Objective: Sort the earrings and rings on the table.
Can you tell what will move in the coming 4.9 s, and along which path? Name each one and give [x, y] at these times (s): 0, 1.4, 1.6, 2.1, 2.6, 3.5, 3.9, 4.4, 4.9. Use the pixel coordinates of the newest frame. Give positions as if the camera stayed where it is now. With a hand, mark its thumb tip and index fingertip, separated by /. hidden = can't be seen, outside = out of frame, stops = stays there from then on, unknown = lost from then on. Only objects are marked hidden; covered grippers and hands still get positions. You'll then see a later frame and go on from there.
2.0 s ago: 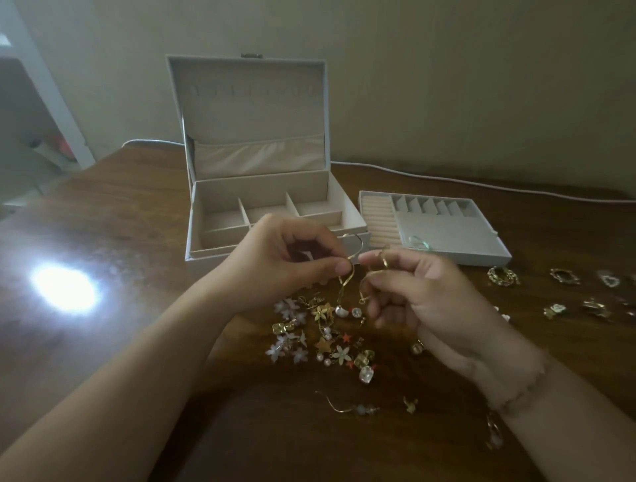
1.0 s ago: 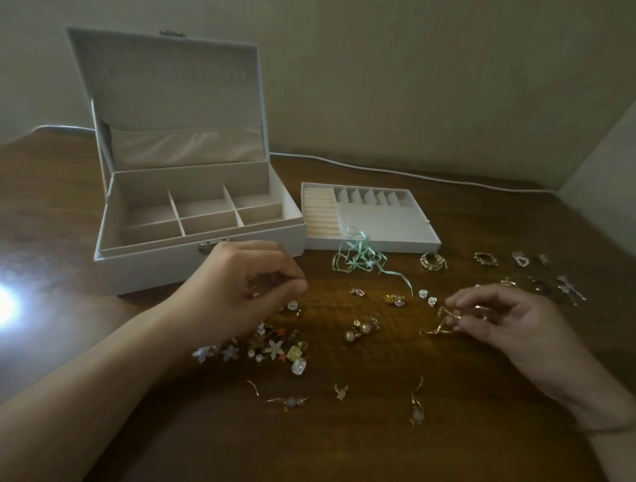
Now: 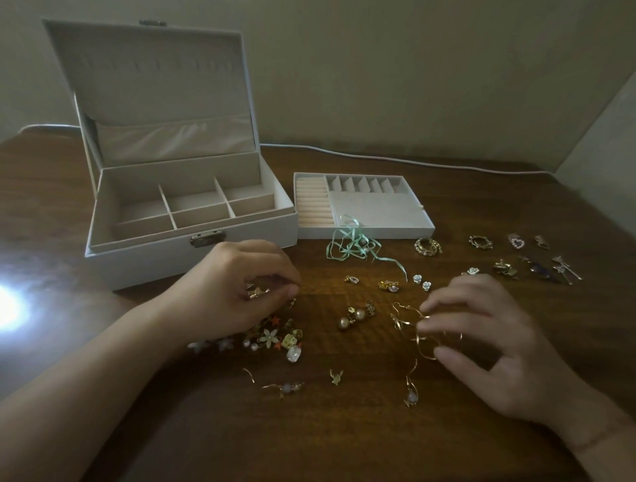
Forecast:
grey bead hook earring: [287, 388] [300, 390] [439, 313] [505, 318] [485, 314] stops
grey bead hook earring: [411, 396] hidden hidden [522, 326] [495, 316] stops
clear crystal earring: [294, 353] [294, 353] [294, 353] [294, 353] [294, 353] [277, 355] [275, 335] hidden hidden
left hand: [298, 286]/[302, 285] [274, 259]/[282, 256] [277, 263]/[286, 260] [273, 270]/[289, 270] [246, 293]/[272, 285] [173, 291]/[216, 281] [255, 273]/[269, 255] [273, 286]/[275, 287] [283, 287]/[296, 273]
right hand: [433, 346]/[417, 323] [302, 376]/[294, 375] [433, 320]/[430, 304] [485, 327]/[479, 310] [298, 367]/[289, 336] [263, 366]/[268, 364] [270, 342]/[267, 336] [296, 305]/[289, 287] [298, 297]/[288, 272]

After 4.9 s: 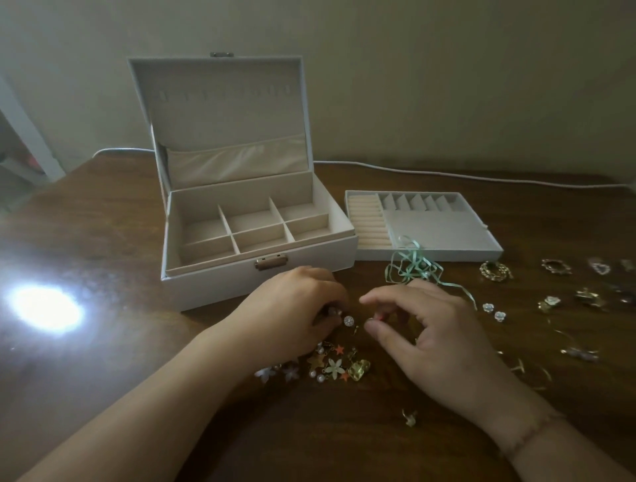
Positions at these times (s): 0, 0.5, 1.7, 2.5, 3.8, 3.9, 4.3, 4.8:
clear crystal earring: [335, 312] [375, 304] hidden hidden hidden hidden hidden hidden
yellow gem earring: [359, 370] [359, 370] [359, 370] [368, 362] [368, 317] [362, 312] [347, 351] [347, 351]
left hand: [344, 314]/[356, 298] [390, 313]/[381, 263] [340, 332]/[352, 313] [330, 362]/[346, 336] [356, 309]/[367, 319] [348, 301]/[357, 313] [330, 287]/[331, 318] [306, 261]/[295, 292]
right hand: [366, 329]/[354, 301] [371, 311]/[364, 293] [604, 332]/[597, 310] [374, 371]/[347, 336] [384, 309]/[373, 331] [381, 311]/[372, 331] [374, 317]/[362, 320] [368, 323]/[358, 319]

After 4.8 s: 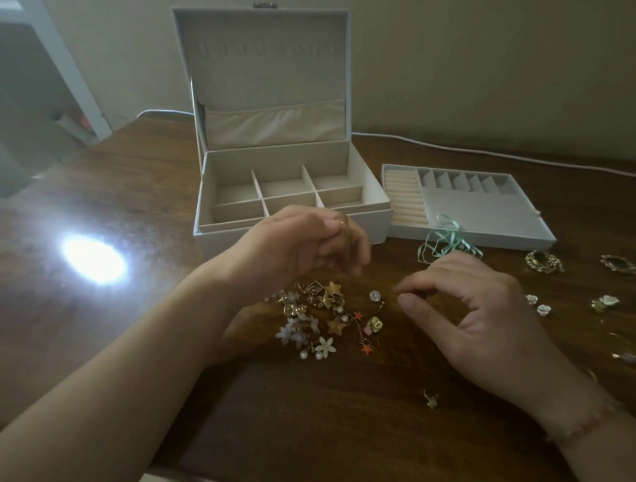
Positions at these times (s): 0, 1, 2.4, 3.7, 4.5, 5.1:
yellow gem earring: [293, 310] [293, 310] [293, 310] [265, 298] stops
pale flower cluster earring: [283, 296] [283, 296] [283, 296] [249, 299] [249, 292] hidden
gold and orange star earring: [333, 289] [333, 289] [322, 304] [355, 291] stops
left hand: [341, 227]/[327, 258] [307, 231]/[337, 202] [293, 229]/[322, 199] [279, 281]/[279, 289] [276, 269]/[276, 275] [301, 327]/[320, 310]
right hand: [400, 298]/[389, 294] [376, 311]/[367, 301] [336, 317]/[329, 308] [380, 310]/[371, 304] [381, 316]/[362, 302] [373, 395]/[344, 369]

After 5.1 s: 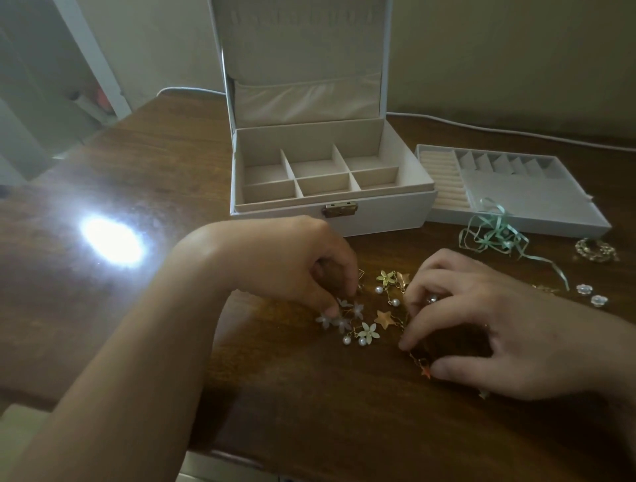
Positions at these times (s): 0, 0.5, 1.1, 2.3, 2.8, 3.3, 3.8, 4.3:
pale flower cluster earring: [340, 316] [276, 290] [266, 311] stops
white flower pearl earring: [387, 278] [387, 278] [387, 278] [413, 270] [413, 268] [437, 254] [489, 235] [500, 253]
gold geometric drop earring: [354, 275] [354, 275] [354, 275] hidden [374, 265] [365, 274] [355, 283] hidden
left hand: [344, 312]/[362, 294] [291, 272]/[292, 275] [295, 276]/[305, 273] [404, 262]/[402, 261] [365, 258]/[360, 263] [367, 266]/[382, 262] [352, 292]/[374, 286] [386, 330]/[391, 329]
right hand: [428, 383]/[394, 356] [411, 322]/[381, 296] [421, 289]/[397, 265] [423, 276]/[416, 273] [435, 269]/[419, 268] [450, 230]/[438, 226] [474, 212]/[455, 214] [488, 213]/[465, 213]

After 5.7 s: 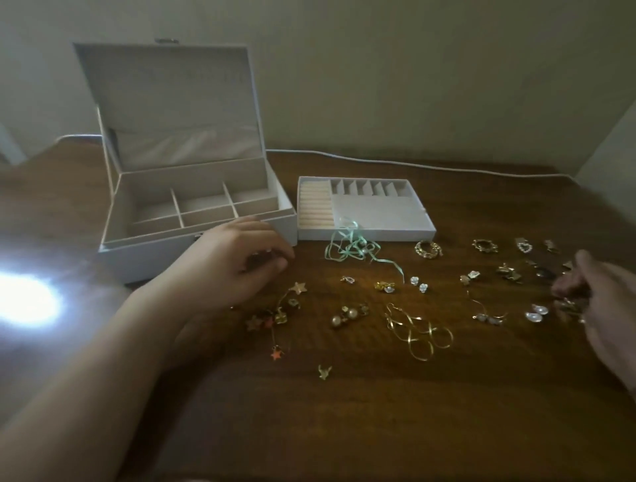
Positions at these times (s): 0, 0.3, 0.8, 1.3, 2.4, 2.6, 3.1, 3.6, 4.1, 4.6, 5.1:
yellow gem earring: [281, 317] [281, 317] [281, 317] [296, 297] hidden hidden [351, 268] [447, 283] [532, 297] [608, 309] [611, 309]
white flower pearl earring: [574, 314] [560, 325] stops
left hand: [285, 260]/[295, 258] [272, 270]/[286, 262] [225, 206]/[237, 202] [247, 246]/[265, 244] [155, 278]/[158, 279] [179, 303]/[183, 286] [227, 280]/[224, 283] [390, 302]/[392, 283] [358, 297]/[358, 297] [346, 293]/[343, 296] [336, 288]/[338, 289]
right hand: [587, 249]/[563, 287] [587, 255]/[580, 278] [289, 315]/[276, 301] [290, 283]/[283, 292] [298, 267]/[275, 273] [324, 240]/[300, 254] [330, 240]/[323, 240] [438, 255]/[454, 292] [617, 286]/[626, 316] [610, 305]/[601, 300] [546, 323]/[540, 301]

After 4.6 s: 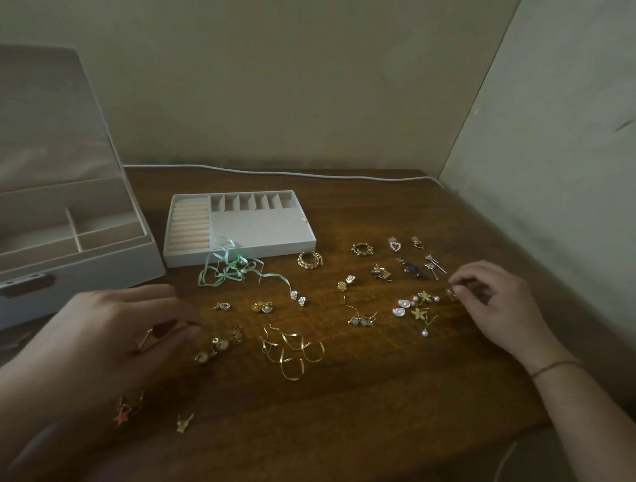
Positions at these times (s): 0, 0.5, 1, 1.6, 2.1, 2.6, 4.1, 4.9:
gold and orange star earring: [95, 381] [95, 381] [95, 381] [95, 381] [51, 401] outside [25, 414] [310, 399]
gold and orange star earring: [164, 325] [164, 325] [164, 325] [164, 325] [138, 351] [108, 373] hidden [339, 391]
small gold stud earring: [184, 423] [184, 423] [184, 423] [184, 423] [176, 418] hidden [105, 341] [105, 341]
left hand: [196, 329]/[200, 331] [187, 325]/[196, 323] [184, 327]/[193, 325] [99, 325]/[129, 314] [70, 402]/[94, 377] outside [24, 394]/[14, 379] [129, 353]/[135, 325]
right hand: [455, 289]/[448, 286] [406, 316]/[400, 296] [414, 331]/[406, 291] unknown

